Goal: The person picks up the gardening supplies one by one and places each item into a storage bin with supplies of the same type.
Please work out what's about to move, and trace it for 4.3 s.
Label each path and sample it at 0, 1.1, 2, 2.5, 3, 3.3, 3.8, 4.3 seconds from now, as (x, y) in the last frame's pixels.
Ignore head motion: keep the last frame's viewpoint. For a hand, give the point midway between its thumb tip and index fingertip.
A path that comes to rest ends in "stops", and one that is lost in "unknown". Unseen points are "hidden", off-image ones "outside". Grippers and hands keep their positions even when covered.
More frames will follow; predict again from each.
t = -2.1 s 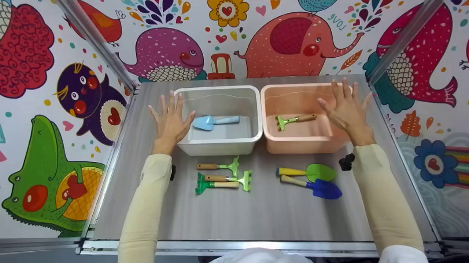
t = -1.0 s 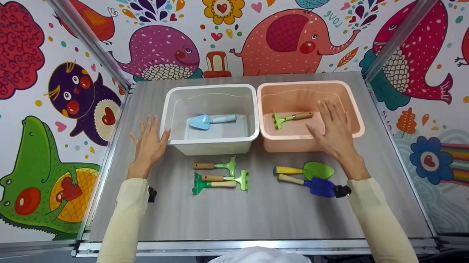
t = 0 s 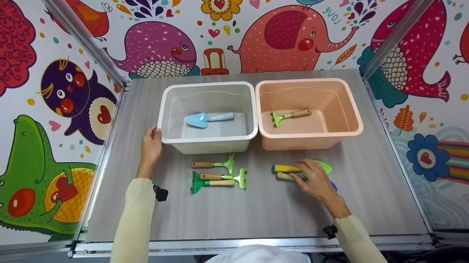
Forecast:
dark blue trowel with wooden handle: (308, 182) (308, 182) (305, 172) (302, 167) (293, 153) (289, 142) (268, 134) (250, 124)
right hand: (291, 174) (288, 183) (284, 173) (279, 168) (270, 154) (265, 144) (244, 138) (225, 130)

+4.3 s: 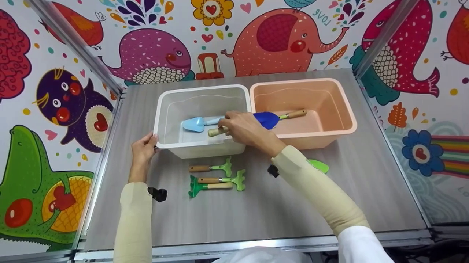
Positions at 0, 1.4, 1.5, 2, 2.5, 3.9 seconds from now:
dark blue trowel with wooden handle: (245, 126) (215, 117) (216, 119) (217, 126) (218, 131) (215, 138)
right hand: (221, 133) (195, 122) (197, 122) (201, 128) (208, 133) (202, 131)

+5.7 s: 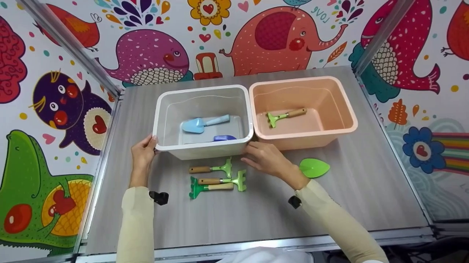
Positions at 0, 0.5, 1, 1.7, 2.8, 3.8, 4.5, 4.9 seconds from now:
green trowel with yellow handle: (300, 168) (300, 168) (300, 168) (300, 168) (300, 168) (300, 170) (296, 165) (293, 162)
right hand: (242, 160) (257, 168) (269, 170) (282, 170) (284, 172) (283, 173) (279, 167) (274, 163)

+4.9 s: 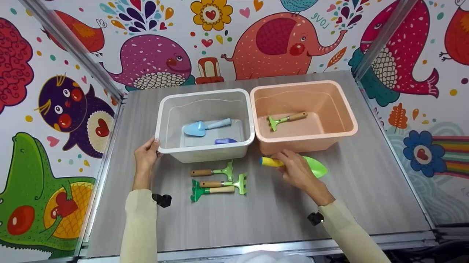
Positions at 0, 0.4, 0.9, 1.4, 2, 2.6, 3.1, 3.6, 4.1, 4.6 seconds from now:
green trowel with yellow handle: (294, 164) (290, 159) (282, 153) (271, 144) (257, 134) (242, 130) (225, 130) (213, 129) (213, 128) (220, 130)
right hand: (275, 166) (270, 160) (261, 155) (251, 148) (236, 141) (222, 138) (206, 141) (196, 139) (198, 135) (205, 136)

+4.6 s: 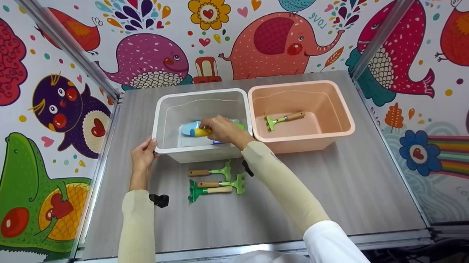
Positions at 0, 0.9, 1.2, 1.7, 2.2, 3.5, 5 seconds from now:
green trowel with yellow handle: (218, 130) (213, 144) stops
left hand: (153, 141) (153, 141) (154, 141) (153, 141) (152, 141) (173, 166) (202, 173)
right hand: (203, 136) (207, 139) (208, 139) (205, 137) (211, 136) (276, 129) (342, 127)

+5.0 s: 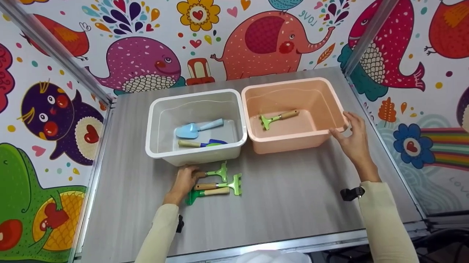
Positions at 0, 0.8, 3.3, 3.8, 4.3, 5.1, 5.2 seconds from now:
light green rake with wooden handle: (207, 173) (207, 174) (216, 173) (225, 169) (232, 168) (243, 161) (244, 160)
left hand: (198, 175) (202, 177) (209, 178) (219, 177) (228, 172) (237, 167) (238, 165)

